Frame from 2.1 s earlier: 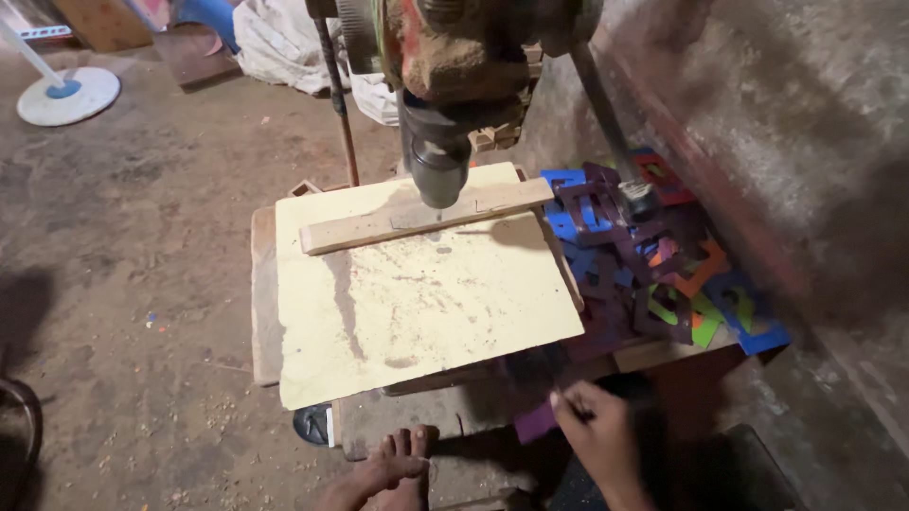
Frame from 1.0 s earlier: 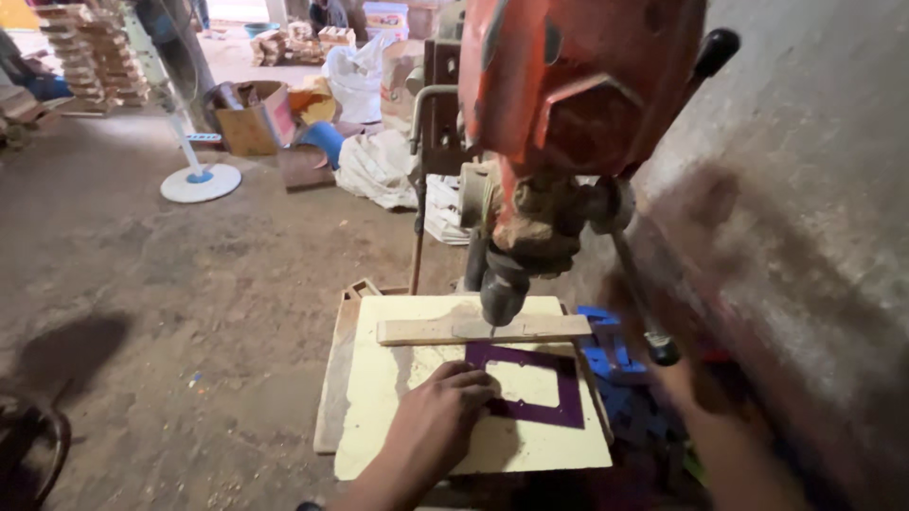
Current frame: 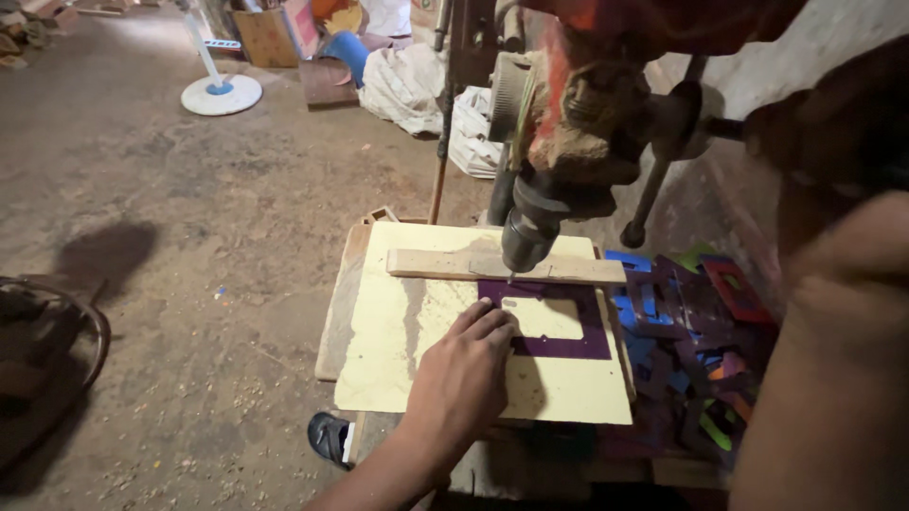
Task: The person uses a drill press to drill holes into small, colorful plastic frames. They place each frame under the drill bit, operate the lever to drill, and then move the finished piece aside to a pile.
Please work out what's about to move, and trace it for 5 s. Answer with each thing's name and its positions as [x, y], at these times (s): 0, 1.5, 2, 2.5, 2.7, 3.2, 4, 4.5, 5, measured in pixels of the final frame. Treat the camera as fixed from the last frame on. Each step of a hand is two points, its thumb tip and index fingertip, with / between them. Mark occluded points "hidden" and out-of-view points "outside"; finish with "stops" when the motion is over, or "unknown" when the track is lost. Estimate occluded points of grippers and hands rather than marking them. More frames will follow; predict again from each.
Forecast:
purple plastic frame: [541, 318] [496, 313] [493, 313] [490, 312] [492, 314] [492, 315] [513, 360] [541, 311] [546, 318]
drill press lever with black knob: [739, 131] [761, 123] [763, 127] [736, 156] [730, 170] [778, 91] [783, 90] [786, 90] [766, 111]
left hand: [492, 357]/[507, 327] [472, 343]/[467, 309] [489, 335]/[493, 296] [489, 339]/[493, 295] [489, 338]/[494, 296] [498, 329]/[527, 292] [535, 336]/[533, 325] [485, 320]/[482, 300] [510, 347]/[505, 313]
right hand: outside/[808, 157] [880, 92]/[818, 135] [883, 117]/[819, 153] [851, 227]/[786, 235] [815, 271]/[758, 268] outside/[844, 28] outside outside/[842, 29] outside/[834, 64]

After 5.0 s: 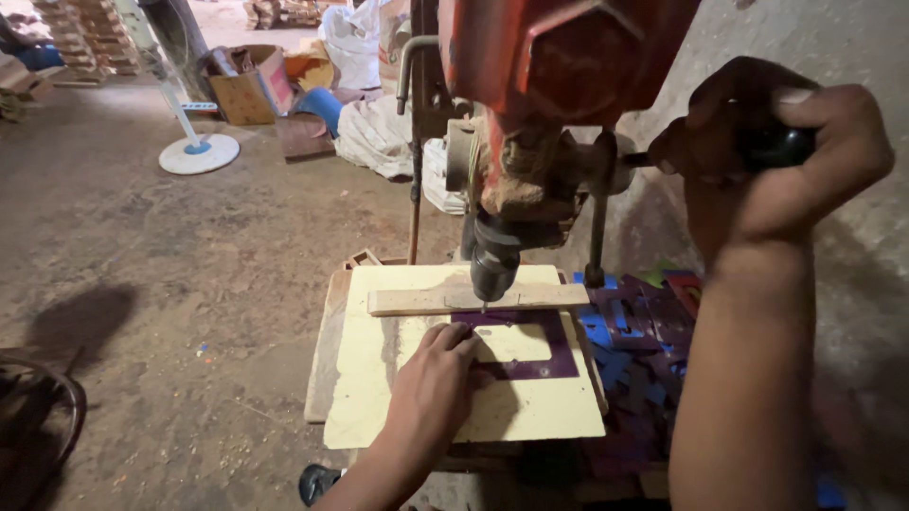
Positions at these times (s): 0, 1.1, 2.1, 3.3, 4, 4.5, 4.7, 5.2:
purple plastic frame: [513, 343] [515, 344] [465, 339] [463, 345] [463, 343] [500, 372] [525, 388] [675, 318]
drill press lever with black knob: [649, 159] [624, 202] [655, 166] [628, 206] [634, 215] [633, 250] stops
left hand: [482, 374]/[474, 343] [471, 370]/[470, 337] [443, 377]/[473, 329] [466, 367]/[467, 326] [469, 368]/[469, 329] [490, 403]/[493, 391] [501, 436]/[504, 407] [503, 440]/[517, 375]
right hand: [808, 105]/[698, 119] [746, 243]/[696, 245] [813, 137]/[716, 140] [720, 267]/[685, 264] [707, 285]/[691, 269] [571, 454]/[557, 453] [555, 460]/[549, 475] [705, 374]/[704, 387]

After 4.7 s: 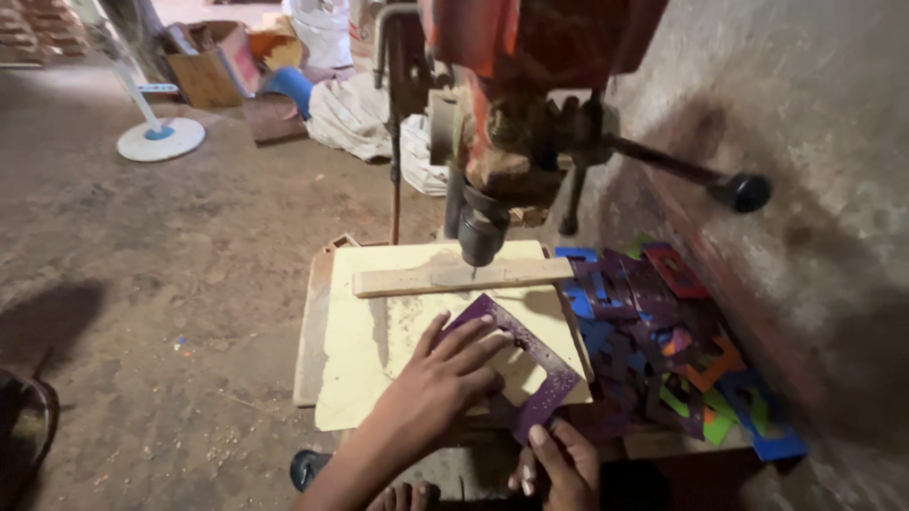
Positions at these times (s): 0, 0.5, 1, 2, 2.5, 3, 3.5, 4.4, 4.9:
purple plastic frame: [508, 366] [649, 294] hidden hidden hidden hidden hidden hidden hidden
dark green plastic frame: hidden hidden hidden outside [508, 359] [489, 324] [495, 321] stops
drill press lever with black knob: [675, 166] [675, 166] [675, 166] [675, 166] [675, 166] [675, 166] [616, 125] [610, 147] [603, 171]
left hand: [488, 410]/[490, 383] [491, 414]/[502, 351] [498, 412]/[501, 350] [493, 404]/[490, 351] [442, 356]/[444, 345] [457, 362]/[469, 341] [457, 352]/[469, 331] [456, 362]/[471, 332] [461, 356]/[469, 328]
right hand: [539, 432]/[533, 447] [677, 345]/[676, 358] [547, 443]/[558, 417] outside [551, 332]/[548, 332] [635, 186]/[598, 195] [809, 74]/[712, 37] [769, 137]/[688, 117] [765, 228]/[682, 195]

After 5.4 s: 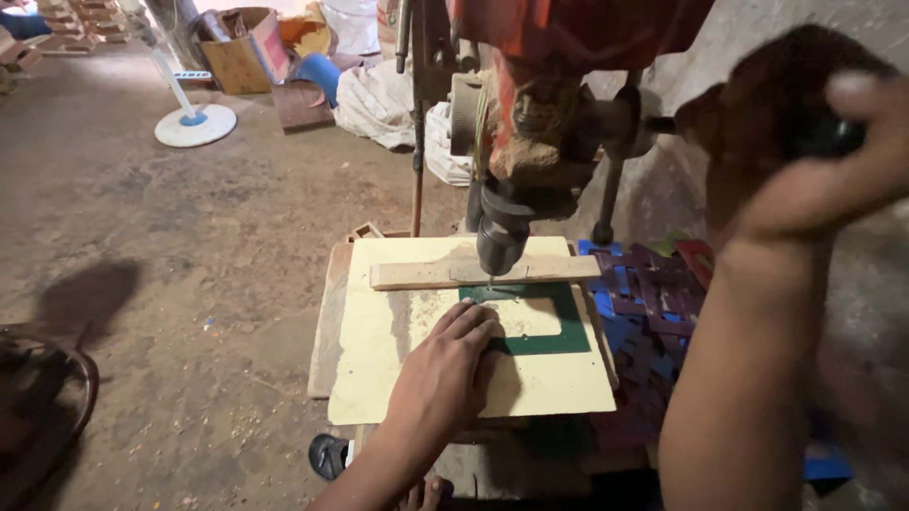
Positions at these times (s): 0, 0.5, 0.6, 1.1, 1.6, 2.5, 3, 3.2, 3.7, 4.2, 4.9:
dark green plastic frame: [523, 318] [468, 320] [467, 322] [466, 323] [467, 324] [472, 318] [508, 369] [516, 320] [523, 318] stops
drill press lever with black knob: [679, 126] [686, 123] [682, 126] [675, 139] [660, 169] [689, 72] [680, 81] [683, 84] [685, 110] [674, 139] [676, 140]
left hand: [489, 355]/[490, 328] [462, 361]/[485, 308] [472, 356]/[483, 308] [481, 356]/[483, 304] [483, 352]/[483, 306] [516, 330]/[524, 318] [485, 332]/[480, 314] [468, 310]/[465, 311] [491, 345]/[492, 308] [501, 349]/[490, 310] [499, 347]/[487, 307]
right hand: [889, 109]/[753, 122] [861, 96]/[748, 126] [849, 105]/[745, 133] [823, 157]/[744, 177] [757, 247]/[700, 249] outside outside outside [880, 19]/[754, 68] [830, 152]/[742, 165] [824, 173]/[741, 181]

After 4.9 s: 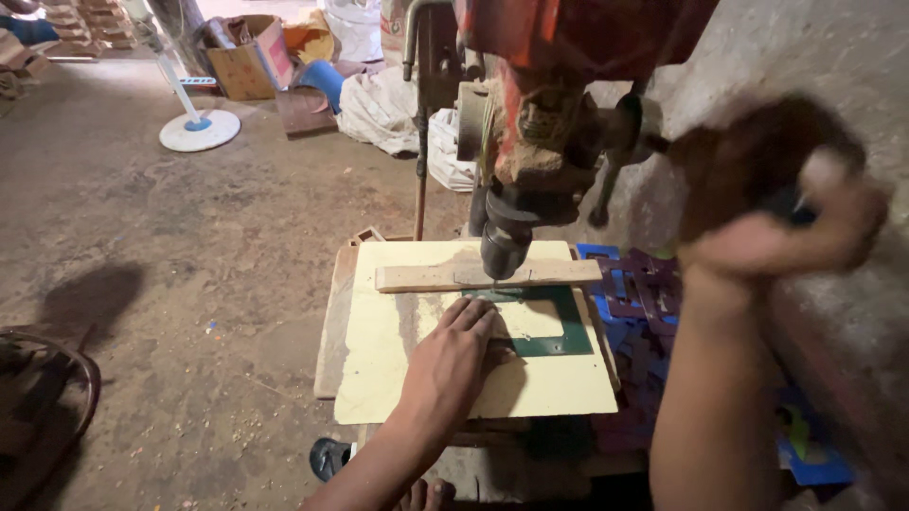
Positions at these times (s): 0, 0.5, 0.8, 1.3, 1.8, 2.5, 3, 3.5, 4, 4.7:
dark green plastic frame: [525, 321] [464, 320] [473, 323] [474, 321] [477, 323] [478, 321] [499, 339] [628, 345] [674, 318] [674, 318]
drill press lever with black knob: [672, 149] [678, 127] [679, 133] [675, 136] [667, 164] [669, 181] [647, 209] stops
left hand: [501, 350]/[488, 311] [465, 344]/[459, 295] [481, 345]/[488, 308] [489, 344]/[489, 306] [489, 343]/[490, 303] [494, 346]/[494, 304] [498, 367]/[509, 351] [518, 413]/[545, 343] [525, 420]/[536, 351] [528, 407]/[529, 341]
right hand: [812, 182]/[734, 189] [857, 76]/[739, 113] [859, 82]/[743, 117] [858, 102]/[745, 123] [793, 207]/[736, 220] [759, 253]/[734, 223] [580, 421]/[572, 416] [658, 401]/[654, 418] [606, 416]/[619, 398] [570, 454]/[584, 445]

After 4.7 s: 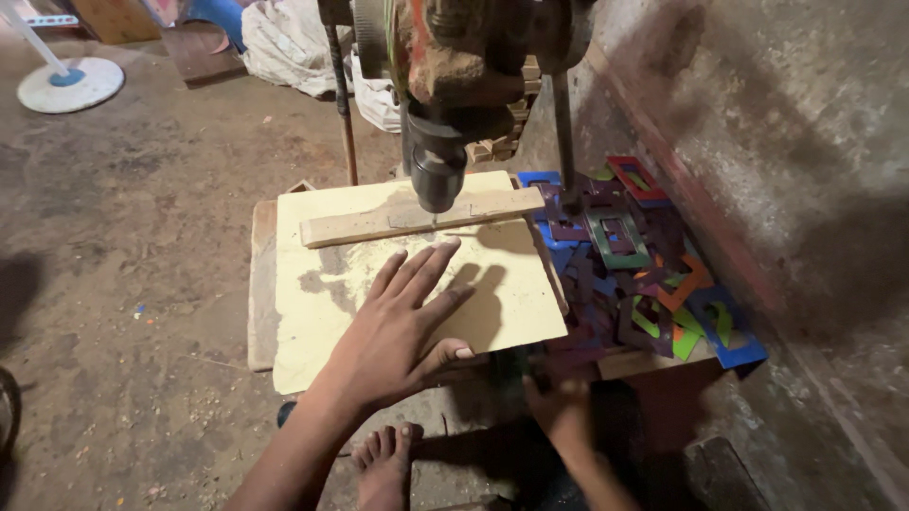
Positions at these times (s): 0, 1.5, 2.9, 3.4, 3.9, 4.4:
drill press lever with black knob: [564, 128] outside [560, 34] [567, 36] [560, 69] [572, 30]
left hand: [471, 343]/[469, 277] [434, 294]/[428, 266] [432, 298]/[427, 270] [433, 298]/[428, 267] stops
right hand: [527, 379]/[539, 370] outside [711, 33]/outside [723, 29]/[655, 9] [720, 118]/[656, 86] [745, 102]/[671, 85]

